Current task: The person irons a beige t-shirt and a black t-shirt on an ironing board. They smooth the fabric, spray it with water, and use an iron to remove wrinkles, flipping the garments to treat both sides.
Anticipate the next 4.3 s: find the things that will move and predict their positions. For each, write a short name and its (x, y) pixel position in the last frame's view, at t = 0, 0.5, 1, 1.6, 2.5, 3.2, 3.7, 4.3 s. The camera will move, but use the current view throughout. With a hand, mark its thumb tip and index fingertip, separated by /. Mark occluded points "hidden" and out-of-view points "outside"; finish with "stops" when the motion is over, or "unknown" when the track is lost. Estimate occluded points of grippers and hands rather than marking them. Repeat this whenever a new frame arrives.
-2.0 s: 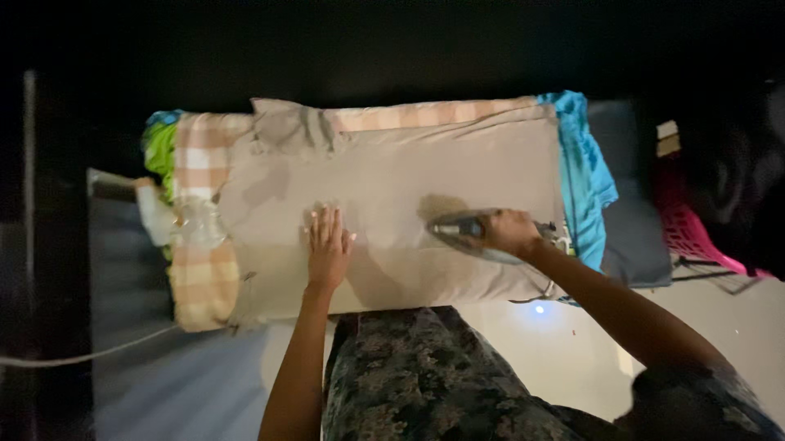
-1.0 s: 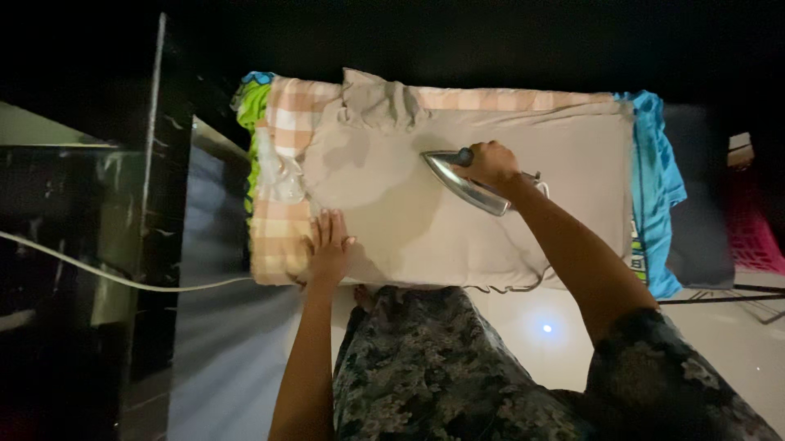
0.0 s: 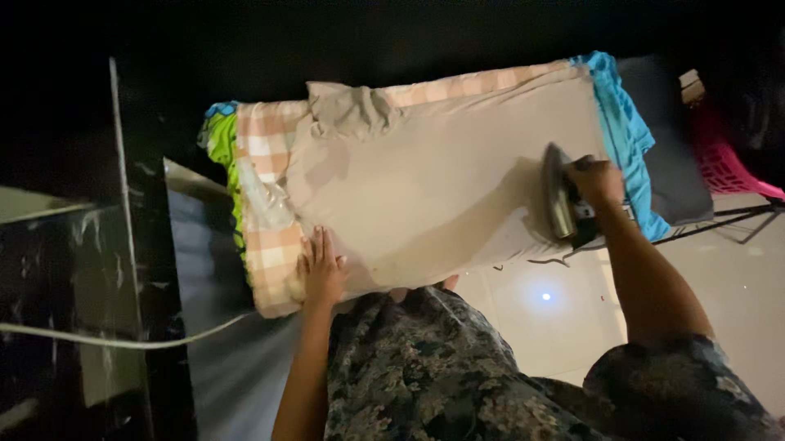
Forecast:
clothes iron: (568, 194) (518, 176) (605, 157) (657, 121) (668, 147) (618, 164) stops
beige t-shirt: (442, 184) (442, 184) (442, 184) (442, 184) (442, 184) (440, 179) (426, 189) (439, 232)
left hand: (346, 257)/(325, 228) (463, 223)/(450, 188) (463, 228)/(449, 194) (448, 222)/(433, 189) (367, 227)/(354, 207) (342, 272)/(323, 252) (321, 301)/(312, 277) (309, 299)/(302, 290)
right hand: (565, 169)/(584, 176) (499, 161)/(517, 159) (590, 135)/(597, 141) (694, 97)/(678, 118) (703, 162)/(690, 158) (360, 187)/(348, 181) (316, 184)/(307, 180) (514, 174)/(514, 156)

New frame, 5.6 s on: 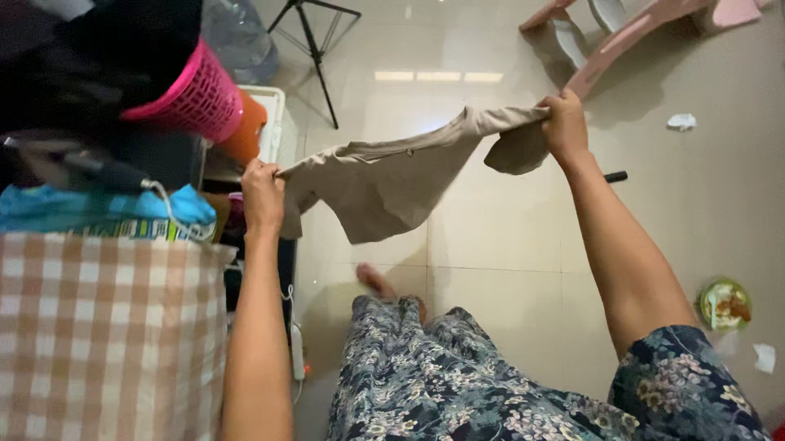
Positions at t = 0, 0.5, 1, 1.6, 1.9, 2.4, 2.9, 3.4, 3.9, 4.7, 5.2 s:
beige t-shirt: (392, 181) (450, 194) (424, 210) (425, 171) (271, 148) stops
left hand: (277, 177)/(280, 168) (334, 219)/(333, 217) (327, 227)/(316, 220) (338, 130)/(329, 136) (357, 81)/(332, 50) (393, 159)/(369, 139) (411, 109)/(393, 88) (223, 31)/(224, 14) outside outside outside
right hand: (551, 116)/(540, 106) (553, 177)/(553, 171) (532, 210)/(545, 210) (514, 141)/(516, 143) (506, 94)/(539, 72) (499, 170)/(522, 160) (525, 107)/(532, 97) (374, 32)/(372, 25) (102, 79)/(95, 63) (17, 145)/outside outside

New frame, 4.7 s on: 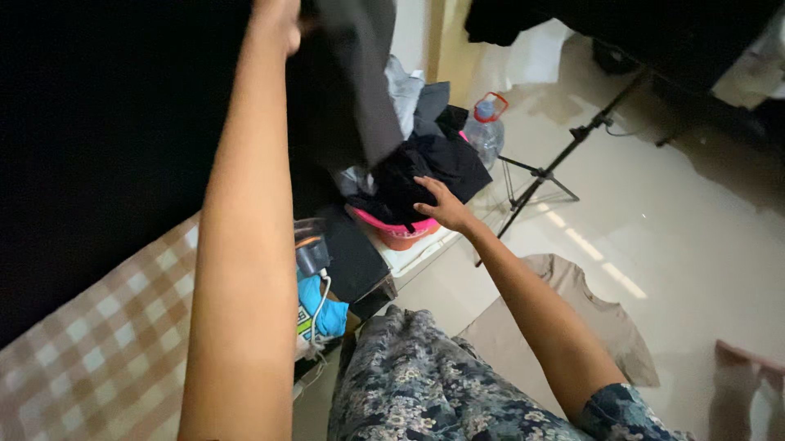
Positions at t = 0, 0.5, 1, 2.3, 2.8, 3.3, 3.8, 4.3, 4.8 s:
black t-shirt: (350, 80) (307, 57) (234, 212) (271, 337) (259, 333) (273, 315) (272, 320) (278, 336) (278, 336)
left hand: (318, 3)/(313, 4) (219, 2)/(215, 12) (98, 126)/(100, 134) (167, 386)/(139, 378) (258, 249)/(246, 242) (263, 236)/(239, 226) (245, 257)/(236, 257) (252, 279)/(232, 264) (98, 440)/outside
right hand: (417, 208)/(418, 178) (388, 135)/(427, 77) (304, 199)/(286, 190) (312, 274)/(331, 267) (299, 283)/(310, 281) (329, 245)/(338, 238) (282, 221)/(292, 202) (270, 262)/(261, 239) (290, 230)/(273, 215)

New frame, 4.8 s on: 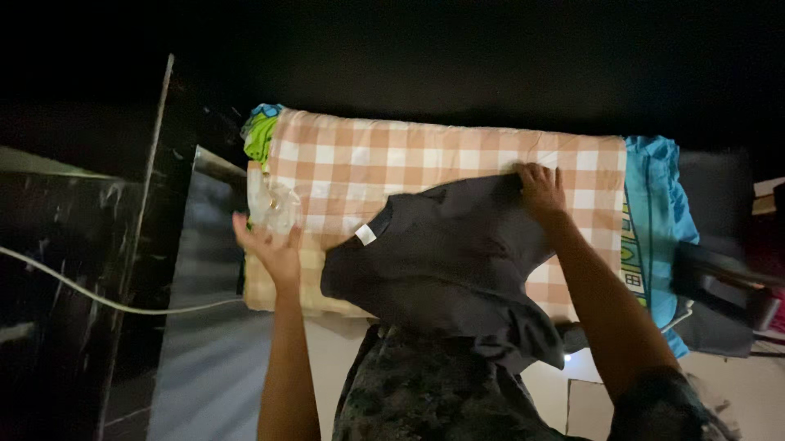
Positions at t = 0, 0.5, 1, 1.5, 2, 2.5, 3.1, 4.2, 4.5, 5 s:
clothes iron: (730, 282) (730, 282) (730, 282) (753, 250) (526, 237) (527, 252) (555, 207) (655, 222) (672, 217) (672, 217)
black t-shirt: (448, 263) (448, 263) (448, 263) (448, 263) (448, 263) (448, 263) (448, 263) (442, 269) (487, 273) (491, 290)
clear spray bottle: (272, 205) (330, 207) (448, 266) (447, 266) (357, 193) (341, 190) (326, 184) (346, 186) stops
left hand: (299, 227)/(239, 217) (342, 193)/(331, 159) (491, 241)/(490, 221) (482, 245)/(486, 226) (366, 176)/(354, 157) (351, 172)/(335, 152) (336, 179)/(309, 158) (343, 265)/(330, 256) (444, 272)/(440, 260) (396, 304)/(396, 272)
right hand: (522, 186)/(522, 162) (494, 227)/(506, 202) (690, 323)/(714, 336) (726, 255)/(736, 251) (500, 220)/(530, 230) (504, 242)/(531, 245) (541, 184)/(556, 186) (674, 253)/(665, 261) (465, 305)/(469, 242) (546, 297)/(551, 292)

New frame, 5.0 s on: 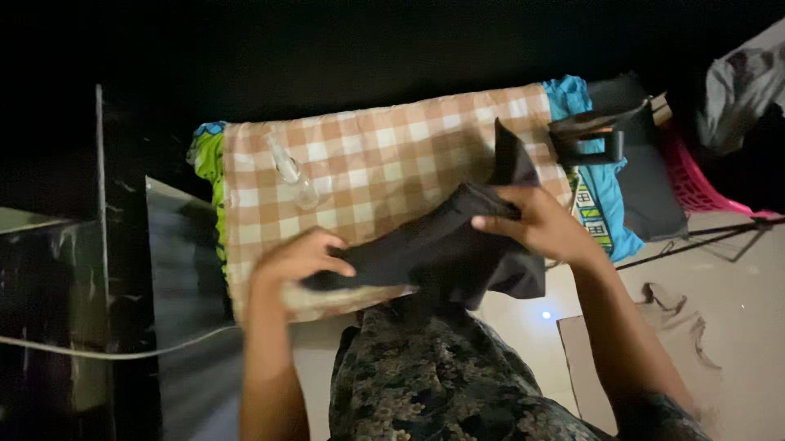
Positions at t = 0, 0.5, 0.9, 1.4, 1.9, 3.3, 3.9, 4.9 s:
clothes iron: (591, 136) (591, 136) (591, 136) (591, 136) (591, 136) (425, 180) (430, 172) (468, 145)
black t-shirt: (442, 245) (458, 224) (438, 230) (428, 234) stops
clear spray bottle: (294, 175) (294, 175) (294, 175) (294, 175) (270, 148) (274, 180) (270, 180) (225, 214)
left hand: (351, 275)/(348, 247) (428, 170)/(434, 153) (386, 179)/(367, 168) (365, 175)/(349, 166) (292, 153)/(275, 127) (303, 178)/(284, 163) (304, 180)/(284, 165) (272, 218)/(268, 189)
right hand: (477, 227)/(483, 224) (535, 187)/(541, 181) (477, 181)/(487, 167) (411, 173)/(417, 157) (485, 207)/(493, 201) (407, 192)/(432, 181) (409, 175)/(443, 178) (458, 129)/(474, 135)

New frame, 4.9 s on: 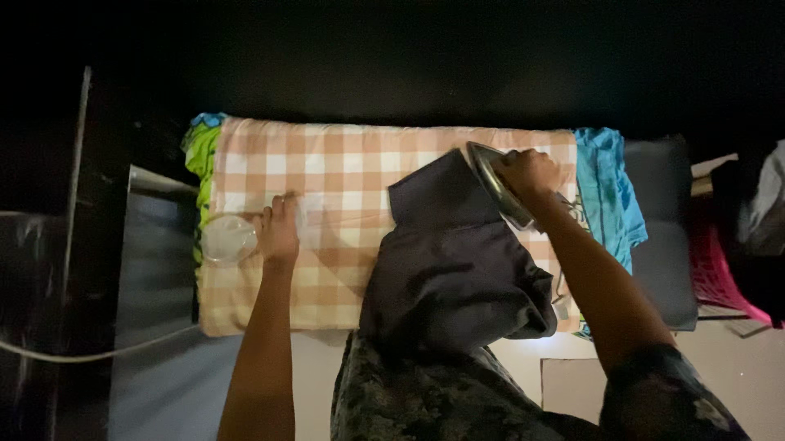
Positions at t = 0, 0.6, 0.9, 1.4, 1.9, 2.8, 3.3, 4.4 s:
clothes iron: (505, 185) (706, 225) (684, 246) (692, 231) (692, 231) (692, 231) (692, 231) hidden
black t-shirt: (451, 260) (451, 260) (451, 260) (459, 258) (452, 218) (557, 255) (435, 202) (486, 259)
clear spray bottle: (249, 233) (284, 230) stops
left hand: (290, 226)/(290, 196) (472, 223)/(487, 200) (489, 239)/(503, 211) (509, 207)/(506, 194) (383, 142)/(383, 133) (502, 299)/(504, 285) (308, 236)/(312, 231) (251, 307)/(273, 276)
right hand: (495, 162)/(511, 170) (729, 247)/(702, 231) (689, 275)/(668, 264) (523, 291)/(538, 251) (548, 231)/(554, 214) (582, 136)/(590, 130) (487, 144)/(490, 136) (705, 269)/(699, 260)

